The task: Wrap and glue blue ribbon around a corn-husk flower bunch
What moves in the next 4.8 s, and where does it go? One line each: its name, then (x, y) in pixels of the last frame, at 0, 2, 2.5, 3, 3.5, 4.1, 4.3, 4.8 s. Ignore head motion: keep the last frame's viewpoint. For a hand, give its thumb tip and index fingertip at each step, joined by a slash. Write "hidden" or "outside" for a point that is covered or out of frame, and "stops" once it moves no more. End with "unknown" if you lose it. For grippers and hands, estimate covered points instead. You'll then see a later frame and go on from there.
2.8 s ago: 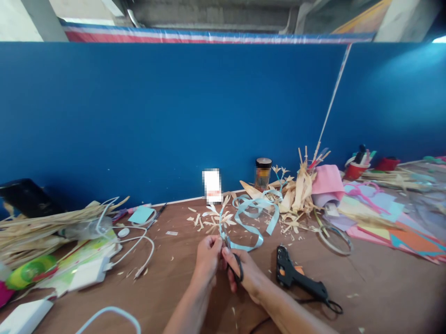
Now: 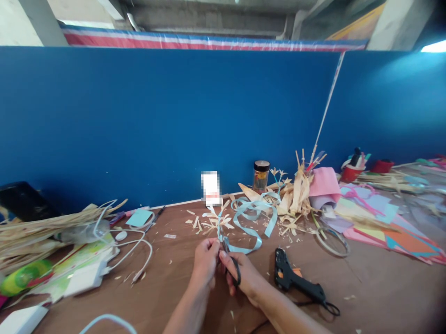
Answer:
black-handled scissors: (231, 260) (231, 261) (232, 260) (232, 260) (238, 253) (244, 244) stops
left hand: (223, 240)/(221, 246) (223, 238)/(220, 241) (222, 236)/(221, 243) (219, 235)/(218, 238) (225, 236)/(224, 237) (235, 241)/(234, 241) stops
right hand: (223, 251)/(222, 270) (220, 254)/(221, 268) (221, 256)/(222, 267) (221, 264)/(228, 270) (228, 251)/(231, 240) (233, 245)/(237, 236) stops

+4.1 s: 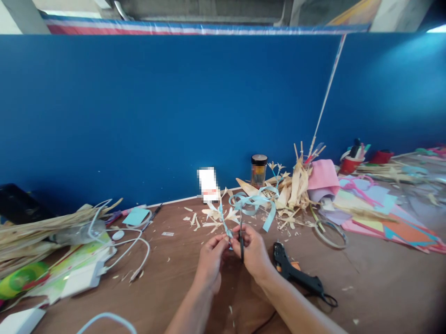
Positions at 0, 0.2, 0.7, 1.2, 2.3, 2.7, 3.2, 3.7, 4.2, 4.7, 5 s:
black-handled scissors: (242, 240) (244, 239) (244, 239) (244, 239) (240, 267) (245, 265) (243, 267) (246, 262) (247, 261) (256, 266) (273, 251)
corn-husk flower bunch: (223, 217) (224, 218) (224, 218) (225, 217) (220, 217) (221, 217) (222, 216) (230, 219) (236, 221) (221, 218) (222, 218)
left hand: (232, 237)/(231, 237) (233, 238)/(232, 238) (234, 238)/(232, 236) (235, 238)/(236, 239) (226, 236)/(225, 239) (227, 237)/(223, 241) (229, 237)/(225, 242) (234, 241)/(231, 246) (238, 243)/(235, 252) (229, 238)/(224, 241) (226, 236)/(223, 240)
right hand: (230, 242)/(234, 232) (230, 239)/(237, 232) (230, 240)/(238, 233) (229, 238)/(237, 233) (231, 260)/(230, 276) (240, 254)/(233, 275) (235, 259)/(234, 276) (242, 248)/(237, 268) (247, 244)/(237, 266) (243, 261)/(246, 267) (268, 265)/(277, 249)

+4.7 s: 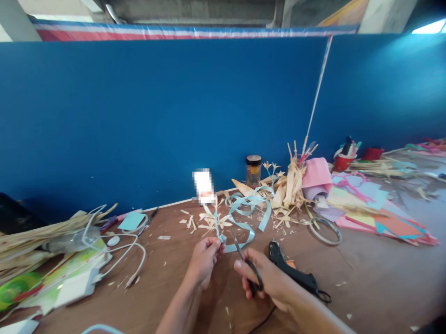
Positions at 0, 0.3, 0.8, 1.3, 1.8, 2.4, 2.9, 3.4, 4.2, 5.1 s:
black-handled scissors: (249, 266) (267, 250) (284, 230) (291, 212) (280, 209) (283, 229) stops
corn-husk flower bunch: (216, 220) (217, 220) (203, 218) (202, 218) (201, 217) (202, 217) (207, 217) (215, 218) stops
left hand: (224, 239)/(220, 243) (221, 238)/(218, 242) (213, 234)/(212, 237) (211, 233)/(210, 235) (212, 234)/(209, 235) (213, 233)/(212, 235) (215, 234)/(215, 234) (222, 236)/(224, 236) stops
right hand: (237, 263)/(241, 268) (262, 265)/(271, 249) (284, 240)/(285, 228) (290, 220)/(291, 213) (284, 216)/(283, 212) (289, 229)/(285, 227) (268, 228)/(267, 229) (221, 232)/(221, 236) (224, 234)/(222, 241) (221, 237)/(223, 245)

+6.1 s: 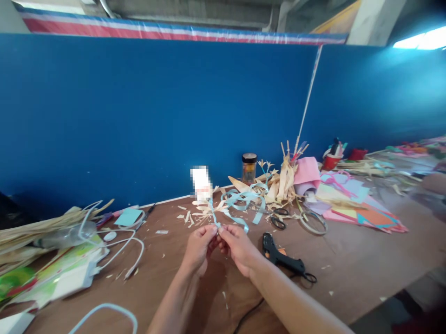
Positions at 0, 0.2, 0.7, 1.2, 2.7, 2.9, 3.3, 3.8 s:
black hot glue gun: (279, 256) (279, 256) (279, 257) (284, 237) (287, 234) (288, 215) (292, 225) (297, 211)
left hand: (218, 227)/(220, 231) (213, 224)/(212, 226) (214, 225)/(213, 225) (213, 224)/(212, 224) (226, 229)/(224, 230) (224, 229)/(223, 229) (222, 228)/(221, 227) (219, 225)/(219, 226)
right hand: (218, 228)/(218, 235) (237, 226)/(235, 225) (284, 247)/(287, 246) (291, 247)/(282, 235) (291, 243)/(290, 238) (286, 221)/(287, 221) (293, 233)/(288, 232) (291, 219)/(287, 218)

